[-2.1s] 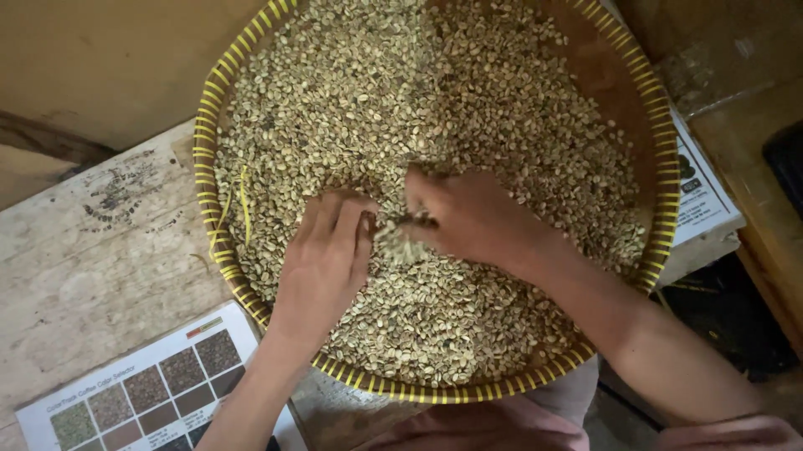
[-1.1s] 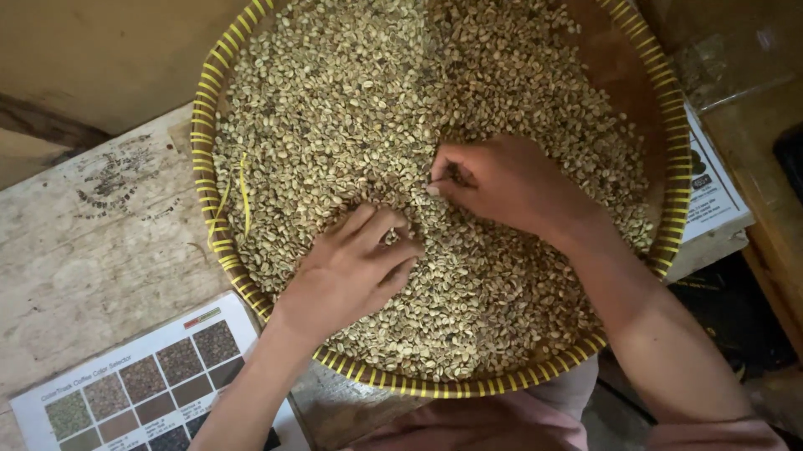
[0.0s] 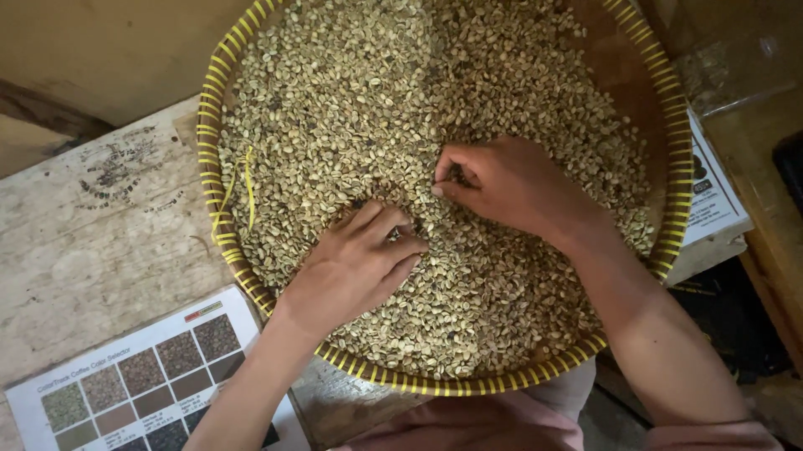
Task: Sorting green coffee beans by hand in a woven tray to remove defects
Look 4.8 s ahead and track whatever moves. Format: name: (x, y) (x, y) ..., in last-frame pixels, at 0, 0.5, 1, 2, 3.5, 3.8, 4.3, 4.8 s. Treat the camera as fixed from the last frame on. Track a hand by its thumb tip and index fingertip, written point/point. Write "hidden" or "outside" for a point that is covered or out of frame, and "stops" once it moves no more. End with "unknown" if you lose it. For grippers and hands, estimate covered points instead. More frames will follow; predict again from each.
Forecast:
dark defective coffee bean: (420, 232) (420, 232) (408, 249) (406, 221) hidden hidden hidden hidden
left hand: (416, 260)/(423, 252) (416, 260)/(421, 252) (405, 248)/(405, 245) (400, 227)/(405, 222) (398, 238)/(403, 225) (400, 240)/(403, 224) (400, 234)/(408, 222) (391, 224)/(405, 215)
right hand: (443, 191)/(445, 187) (445, 193)/(444, 187) (432, 194)/(425, 205) (426, 203)/(400, 208) (430, 234)/(412, 212) (428, 210)/(418, 197) (463, 143)/(457, 178) (440, 197)/(446, 207)

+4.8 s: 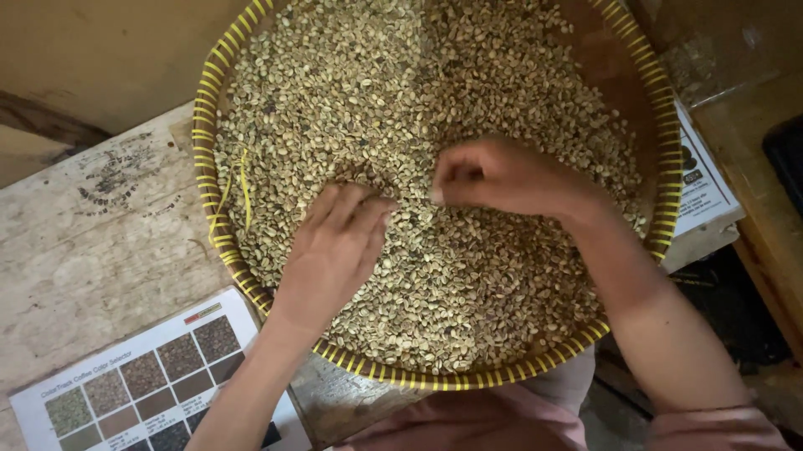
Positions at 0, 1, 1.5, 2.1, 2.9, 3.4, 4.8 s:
left hand: (381, 220)/(395, 210) (400, 241)/(405, 249) (353, 220)/(365, 189) (373, 212)/(382, 199) (426, 261)/(412, 227) (416, 253)/(413, 235) (413, 251)/(413, 232)
right hand: (428, 191)/(435, 201) (478, 112)/(470, 91) (408, 174)/(419, 141) (446, 158)/(447, 150) (450, 243)/(428, 192) (455, 263)/(441, 244) (445, 197)/(443, 194)

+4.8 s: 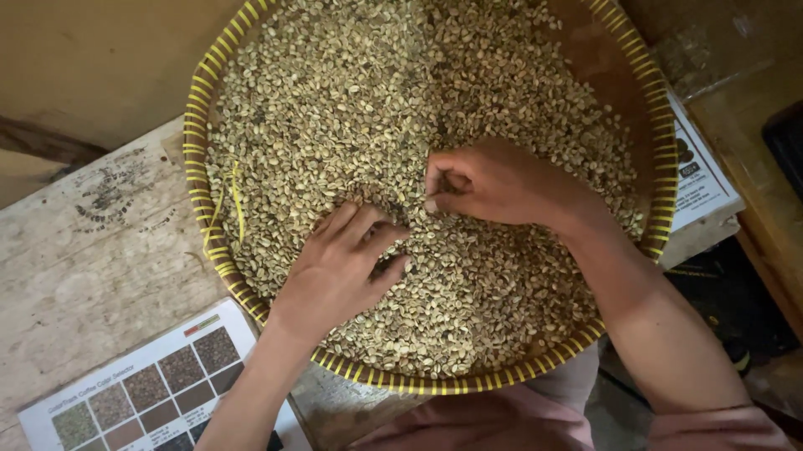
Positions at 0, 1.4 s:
left hand: (407, 258)/(406, 238) (401, 239)/(395, 211)
right hand: (437, 203)/(435, 200) (439, 224)/(428, 225)

